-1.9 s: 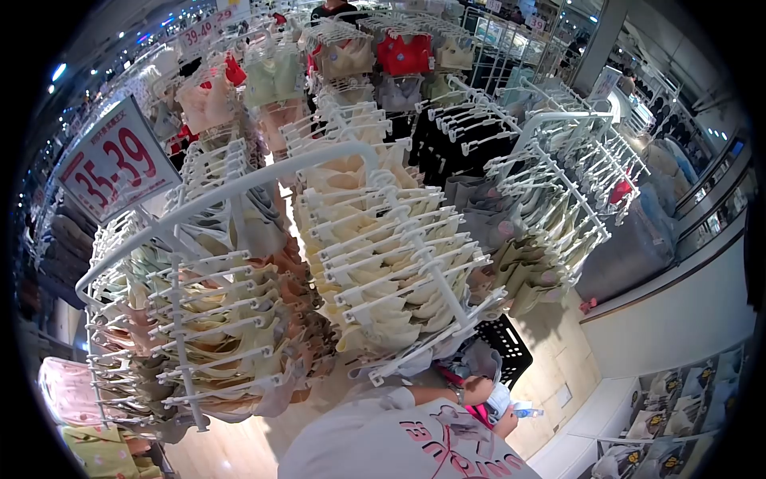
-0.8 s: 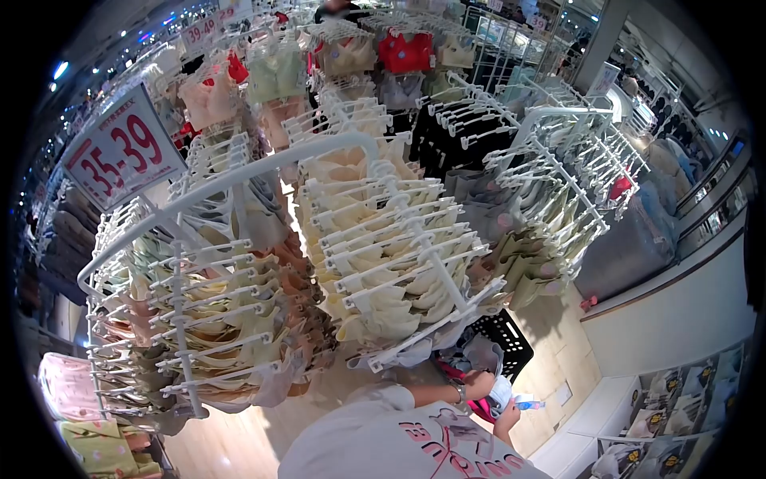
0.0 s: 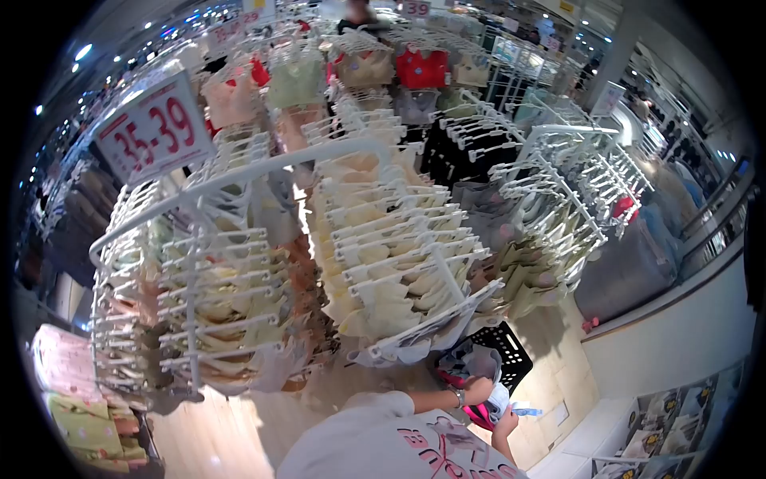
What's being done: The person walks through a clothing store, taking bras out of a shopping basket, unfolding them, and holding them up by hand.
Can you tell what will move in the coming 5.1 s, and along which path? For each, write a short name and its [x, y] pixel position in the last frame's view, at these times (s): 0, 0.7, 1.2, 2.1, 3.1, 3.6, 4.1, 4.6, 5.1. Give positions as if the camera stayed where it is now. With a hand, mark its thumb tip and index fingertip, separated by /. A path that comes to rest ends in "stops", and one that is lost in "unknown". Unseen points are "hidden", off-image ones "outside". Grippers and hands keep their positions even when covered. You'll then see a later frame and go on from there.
black shopping basket with pink handle: [492, 362] [502, 382] [507, 410] [459, 443] [461, 459] [465, 451] [458, 448] [464, 452] [464, 451]
light blue bra: [497, 395] [489, 382] [484, 400] [465, 443] [451, 446] [455, 446] stops
left hand: [495, 387]/[486, 392] [482, 389]/[479, 389] [486, 404]/[474, 406] [465, 468]/[459, 467] [449, 468]/[443, 466] [452, 470]/[446, 467] [453, 467]/[445, 466] [456, 467]/[446, 466] [459, 464]/[449, 463]
right hand: [511, 405]/[505, 411] [537, 398]/[532, 389] outside [473, 466]/[475, 464] [448, 472]/[454, 469] stops

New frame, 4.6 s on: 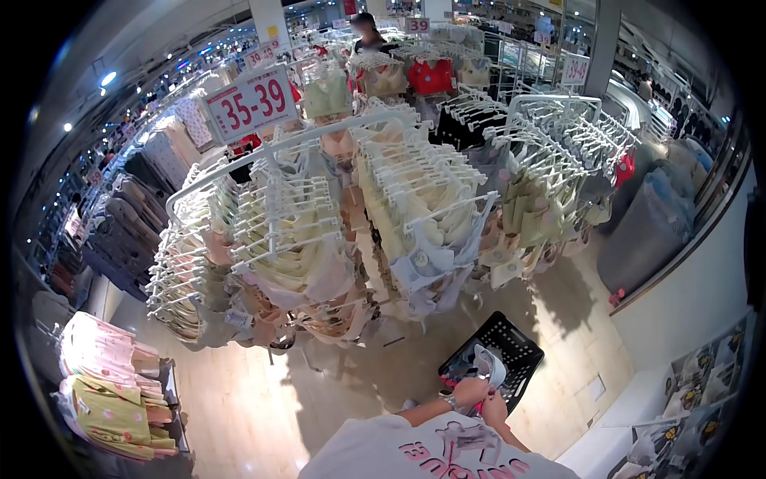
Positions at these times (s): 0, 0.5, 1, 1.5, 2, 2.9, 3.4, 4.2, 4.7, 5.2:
black shopping basket with pink handle: [496, 360] [495, 360] [501, 364] [504, 364] [502, 364] [485, 389] [485, 389] [484, 359] [497, 361] [497, 361]
light blue bra: [490, 366] [489, 365] [491, 366] [493, 367] [500, 366] [526, 355] [463, 354] [469, 420] [495, 456] outside
left hand: [491, 389]/[482, 391] [493, 385]/[484, 388] [491, 388]/[481, 389] [493, 385]/[480, 388] [497, 386]/[485, 388] [509, 349]/[519, 348] [443, 363]/[452, 354] [439, 370]/[443, 364] [504, 412]/[510, 428] [582, 430]/[595, 434]
right hand: [487, 393]/[491, 395] [486, 392]/[491, 395] [487, 393]/[490, 395] [488, 392]/[490, 393] [489, 391]/[494, 393] [542, 368]/[528, 359] [514, 342]/[506, 336] [466, 434]/[448, 443] [593, 449]/[555, 472] unknown

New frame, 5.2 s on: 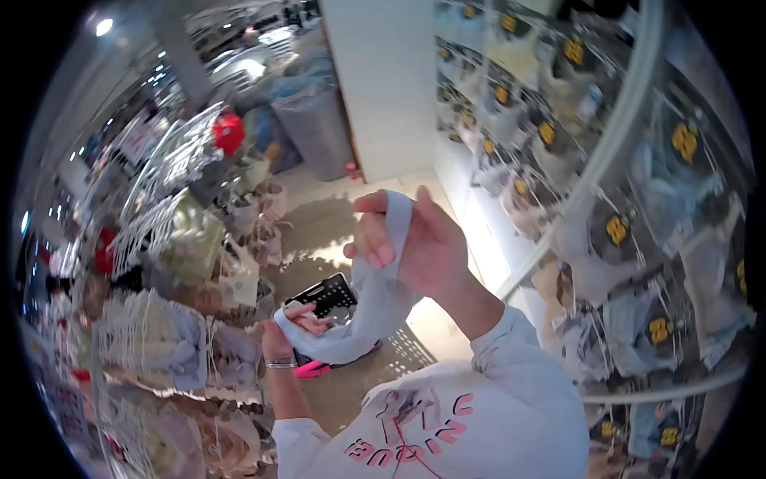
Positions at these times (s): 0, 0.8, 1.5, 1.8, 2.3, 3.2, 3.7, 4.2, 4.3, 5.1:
black shopping basket with pink handle: [326, 314] [326, 314] [326, 314] [327, 320] [339, 338] [373, 365] [402, 366] [431, 375] [440, 378] [472, 393]
light blue bra: [371, 311] [472, 153] [393, 304] [339, 340] [333, 407] [301, 417] [312, 391] [350, 381] [361, 385] [424, 379]
left hand: [262, 321]/[308, 294] [340, 76]/[360, 79] [342, 278]/[359, 286] [322, 339]/[325, 343] [327, 387]/[328, 385] [297, 398]/[294, 398] [329, 379]/[320, 372] [376, 375]/[367, 364] [386, 378]/[376, 367] [453, 381]/[443, 370]
right hand: [422, 185]/[350, 202] [600, 69]/[580, 63] [449, 289]/[438, 293] [342, 319]/[345, 325] [343, 381]/[348, 386] [300, 415]/[300, 418] [319, 393]/[317, 392] [360, 392]/[356, 392] [371, 394]/[365, 396] [414, 392]/[419, 391]

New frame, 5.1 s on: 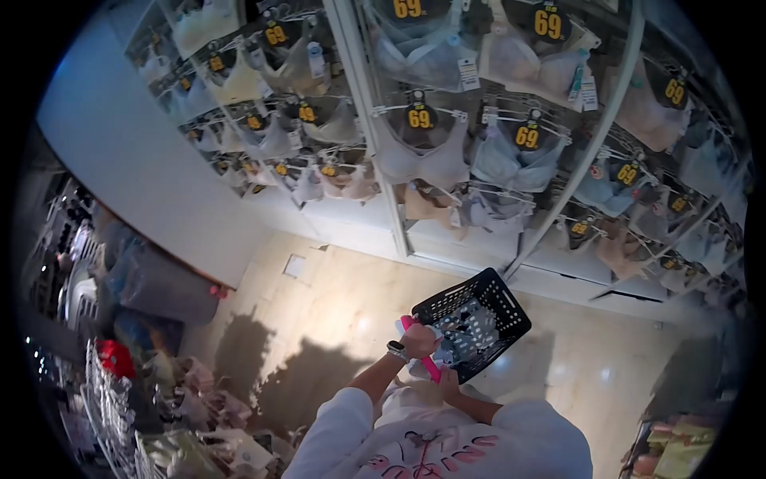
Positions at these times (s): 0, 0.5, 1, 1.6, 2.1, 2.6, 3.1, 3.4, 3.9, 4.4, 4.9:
black shopping basket with pink handle: [468, 326] [451, 331] [460, 358] [492, 366] [541, 389] [592, 412] [626, 401] [634, 407] [626, 418] [588, 430] [554, 430]
light blue bra: [425, 363] [401, 348] [404, 346] [430, 329] [491, 349] [554, 391] [589, 400] [599, 400] [576, 404] [548, 406] [517, 407]
left hand: [442, 341]/[427, 343] [416, 335]/[415, 330] [432, 324]/[425, 323] [455, 319]/[445, 313] [514, 339]/[502, 327] [581, 384]/[570, 380] [618, 388]/[607, 384] [625, 392]/[613, 389] [623, 400]/[611, 399] [590, 417]/[577, 415] [552, 413]/[537, 408]
right hand: [433, 376]/[435, 372] [417, 356]/[408, 363] [418, 352]/[405, 357] [431, 337]/[421, 344] [485, 352]/[472, 356] [561, 404]/[548, 403] [598, 405]/[588, 406] [611, 404]/[599, 405] [607, 408]/[595, 407] [571, 414]/[560, 412] [539, 420]/[531, 416]

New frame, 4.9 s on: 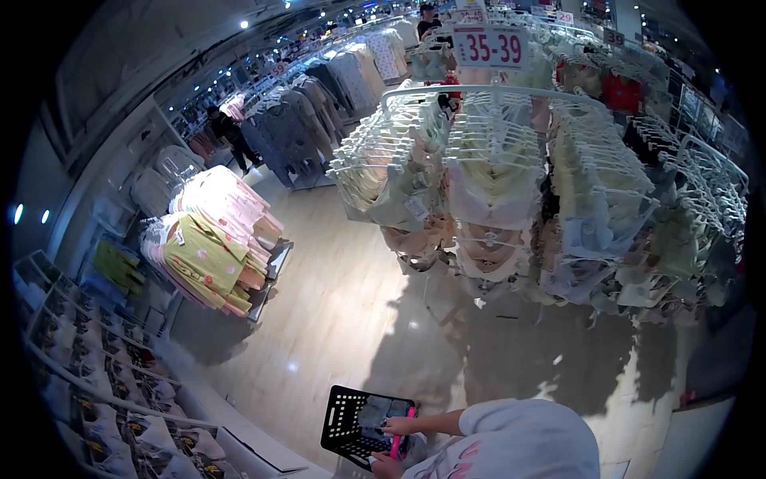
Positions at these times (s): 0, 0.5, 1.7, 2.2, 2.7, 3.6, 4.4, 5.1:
black shopping basket with pink handle: [367, 426] [416, 454] outside outside outside outside [587, 466] [640, 407]
light blue bra: [409, 453] [456, 472] hidden outside outside outside outside [607, 440]
left hand: [375, 452]/[389, 454] [430, 477]/outside outside outside outside outside outside [603, 429]/[589, 433]
right hand: [382, 431]/[390, 431] [436, 442]/[432, 438] outside outside outside outside outside [601, 463]/[595, 463]

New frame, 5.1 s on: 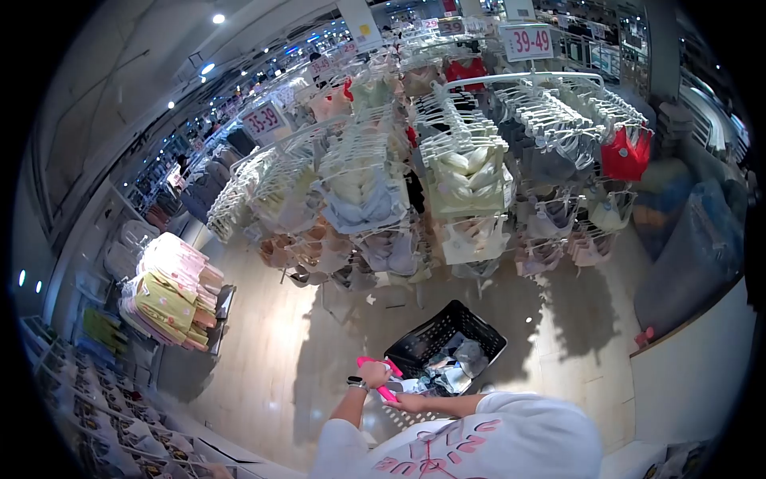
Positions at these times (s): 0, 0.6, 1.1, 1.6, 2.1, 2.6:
black shopping basket with pink handle: [445, 352] [514, 307] [549, 289] [572, 277] stops
light blue bra: [405, 384] [468, 326] [515, 303] [550, 288] [582, 263] [553, 237]
left hand: [393, 371]/[381, 375] [462, 315]/[451, 315] [519, 288]/[509, 288] [553, 278]/[545, 279] [569, 220]/[574, 234] [483, 192]/[491, 207]
right hand: [385, 404]/[401, 409] [447, 345]/[457, 352] [501, 317]/[505, 323] [539, 304]/[536, 314] [636, 291]/[628, 287] [645, 233]/[634, 235]

